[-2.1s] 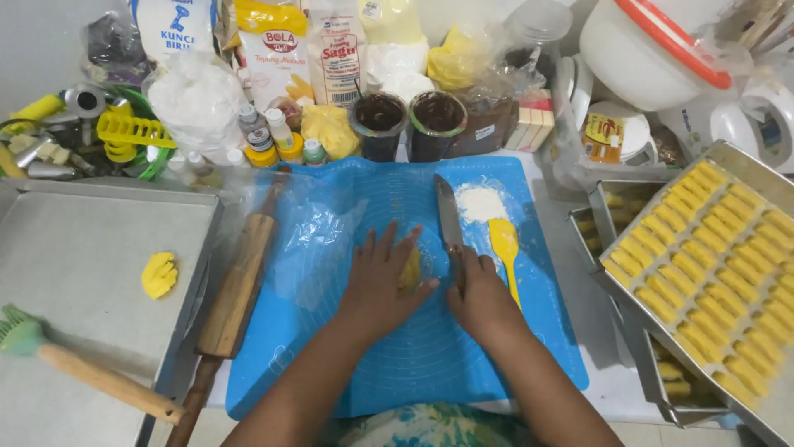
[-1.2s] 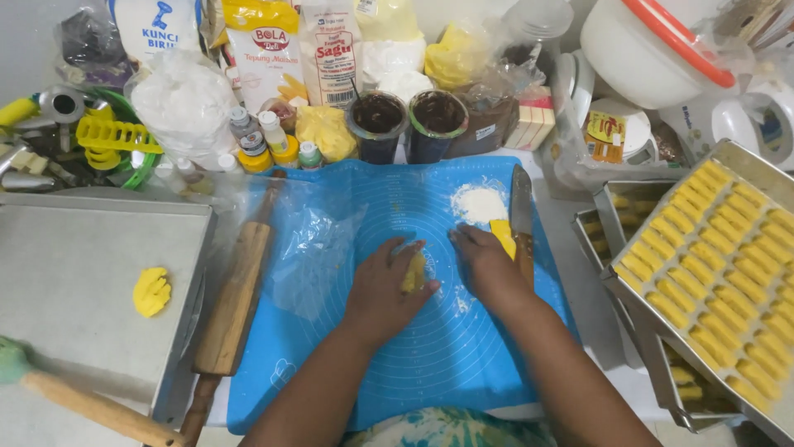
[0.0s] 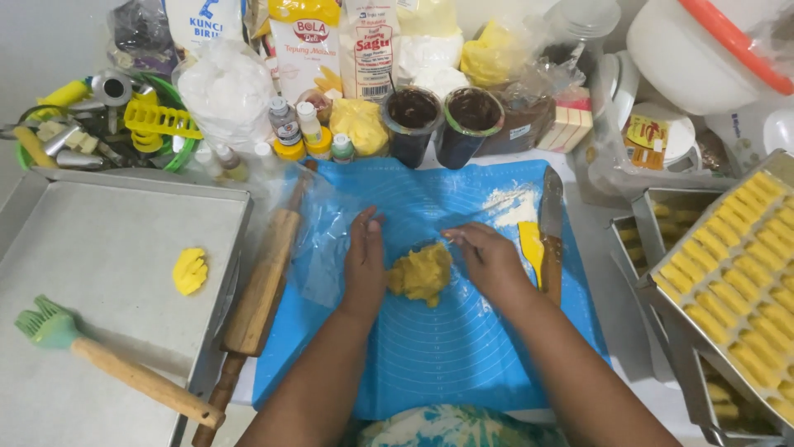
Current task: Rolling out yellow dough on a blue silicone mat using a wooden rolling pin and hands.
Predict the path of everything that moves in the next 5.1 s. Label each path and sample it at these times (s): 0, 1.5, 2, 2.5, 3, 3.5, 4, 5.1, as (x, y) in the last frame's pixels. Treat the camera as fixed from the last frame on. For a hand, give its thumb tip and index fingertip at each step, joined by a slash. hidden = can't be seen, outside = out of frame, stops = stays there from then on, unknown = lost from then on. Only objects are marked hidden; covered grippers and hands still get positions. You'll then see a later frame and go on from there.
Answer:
large piece of yellow dough: (419, 273) (419, 273) (412, 265) (405, 257) (354, 323) (453, 235) (469, 225) (451, 250)
left hand: (371, 222)/(373, 207) (366, 177)/(360, 154) (369, 199)/(376, 195) (310, 195)/(352, 195) (312, 193)/(351, 196) (347, 195)/(362, 199) (416, 215)/(415, 204) (407, 217)/(422, 216)
right hand: (455, 239)/(442, 233) (485, 174)/(488, 151) (385, 286)/(392, 269) (390, 237)/(397, 233) (339, 322)/(350, 315) (443, 226)/(449, 222) (490, 191)/(477, 197) (474, 215)/(454, 204)

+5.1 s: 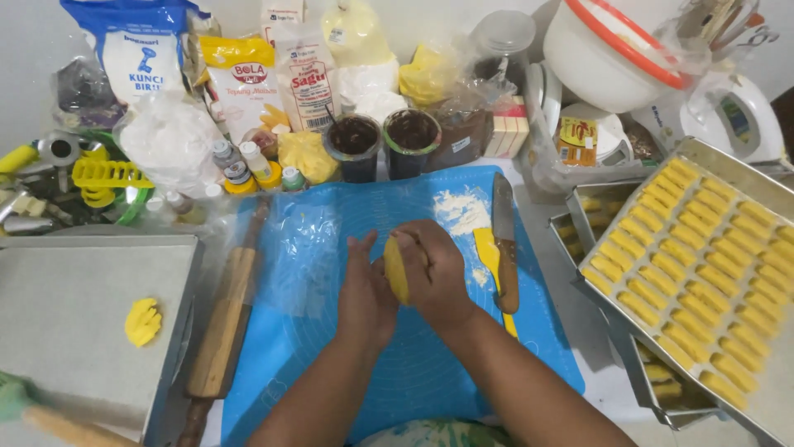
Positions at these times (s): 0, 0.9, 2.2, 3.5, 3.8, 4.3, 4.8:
large piece of yellow dough: (396, 268) (389, 274) hidden hidden (386, 280) (398, 273) (390, 288)
clear plastic sheet: (294, 246) (294, 246) (294, 246) (294, 246) (289, 240) (242, 236) (244, 232)
left hand: (351, 241)/(373, 236) (352, 240)/(398, 243) (358, 245)/(376, 275) (349, 269)/(338, 259) (330, 283)/(315, 278) (297, 231)/(300, 220) (300, 233)/(306, 235)
right hand: (409, 233)/(391, 224) (400, 246)/(385, 243) (354, 287)/(359, 280) (374, 253)/(380, 253) (362, 254)/(359, 240) (391, 211)/(384, 207) (332, 259)/(340, 227)

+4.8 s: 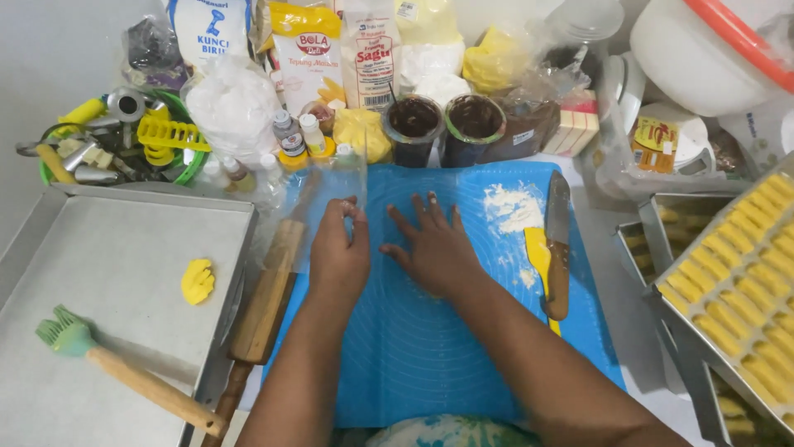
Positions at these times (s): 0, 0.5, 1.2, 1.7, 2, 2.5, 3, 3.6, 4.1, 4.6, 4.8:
large piece of yellow dough: (435, 277) (424, 292) (427, 278) (422, 283) (456, 262) (429, 278) (432, 274) (423, 278) (439, 269) (445, 277) (445, 277)
clear plastic sheet: (316, 205) (318, 212) (339, 212) (339, 211) (335, 210) (340, 211) (338, 211) (338, 210) (336, 211) (358, 225) (401, 242)
left hand: (356, 212)/(360, 214) (364, 222)/(364, 223) (375, 235)/(374, 228) (372, 232)/(375, 231) (368, 233)/(373, 231) (371, 232)/(374, 232) (371, 232)/(375, 232) (371, 233)/(375, 230) (367, 229)/(370, 229) (425, 266)/(435, 232) (472, 311)/(479, 308)
right hand: (382, 242)/(390, 210) (377, 242)/(389, 207) (397, 222)/(411, 190) (383, 234)/(394, 205) (379, 252)/(388, 216) (409, 231)/(412, 198) (414, 208)/(425, 184) (393, 218)/(403, 190) (381, 232)/(386, 202) (505, 192)/(479, 197) (510, 211)/(492, 215)

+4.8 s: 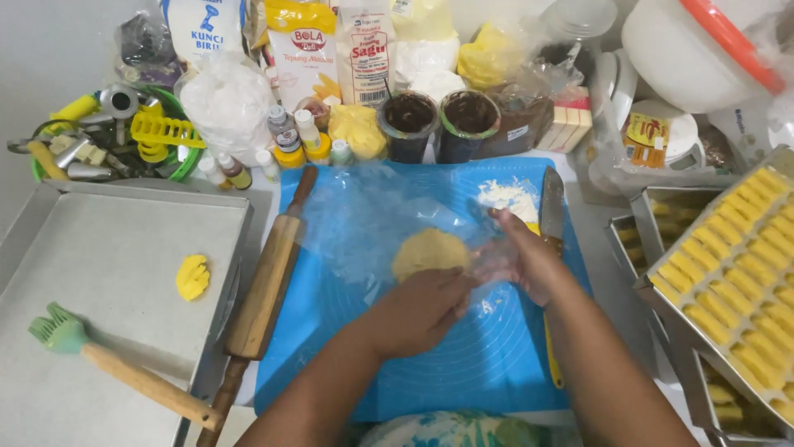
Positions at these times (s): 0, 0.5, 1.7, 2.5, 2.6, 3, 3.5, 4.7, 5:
clear plastic sheet: (397, 236) (434, 247) (436, 274) (441, 278) (441, 278) (441, 271) (437, 277) stops
wooden rolling pin: (266, 287) (266, 287) (268, 289) (421, 279) (425, 267) (426, 262) (428, 266) (424, 291) (415, 270)
left hand: (467, 304)/(475, 301) (448, 332)/(450, 336) (290, 277)/(264, 242) (432, 298)/(444, 257) (437, 288)/(448, 250) (464, 332)/(472, 326) (474, 380)/(486, 333) (470, 382)/(474, 351) (473, 382)/(482, 339)
right hand: (505, 206)/(487, 210) (511, 304)/(506, 285) (512, 323)/(500, 317) (465, 246)/(465, 232) (453, 242)/(455, 240) (461, 241)/(472, 251) (390, 288)/(417, 254) (388, 311)/(414, 280) (377, 290)/(405, 260)

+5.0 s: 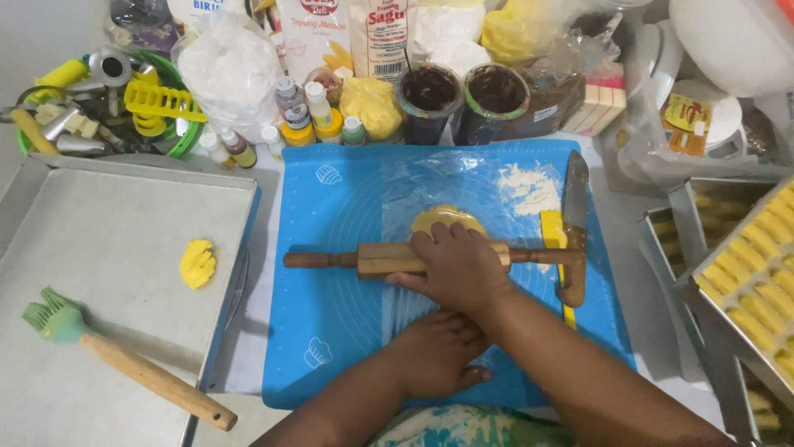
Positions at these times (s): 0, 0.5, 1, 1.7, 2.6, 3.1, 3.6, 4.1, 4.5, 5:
wooden rolling pin: (433, 258) (437, 234) (462, 233) (444, 272) (449, 283) (443, 202) (453, 232) (446, 223) (447, 228) (447, 236)
left hand: (492, 376)/(499, 331) (492, 378)/(505, 326) (492, 378)/(507, 325) (491, 380)/(497, 344) (489, 377)/(496, 341) (492, 377)/(507, 323) (499, 379)/(515, 318) (418, 167)/(410, 164) (433, 194)/(419, 179) (432, 190)/(412, 161)
right hand: (392, 279)/(421, 247) (396, 246)/(428, 224) (422, 237)/(459, 219) (401, 285)/(433, 261) (406, 299)/(441, 271) (405, 211)/(434, 190) (416, 240)/(447, 223) (445, 194)/(444, 198) (467, 200)/(473, 209) (483, 189)/(485, 199)

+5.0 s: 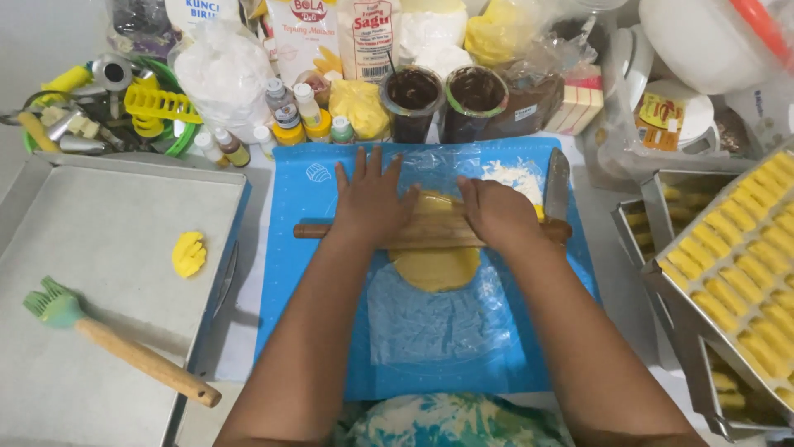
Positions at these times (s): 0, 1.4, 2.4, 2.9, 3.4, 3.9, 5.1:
wooden rolling pin: (432, 231) (436, 265) (440, 298) (438, 283) (449, 280) (441, 208) (459, 280)
left hand: (416, 186)/(398, 159) (427, 227)/(417, 192) (443, 302)/(421, 249) (425, 309)/(410, 268) (456, 374)/(478, 340) (461, 378)/(480, 330) (461, 378)/(475, 331)
right hand: (464, 184)/(469, 196) (457, 230)/(469, 232) (451, 308)/(466, 280) (462, 304)/(468, 264) (447, 299)/(430, 259) (427, 227)/(424, 187) (446, 296)/(442, 257)

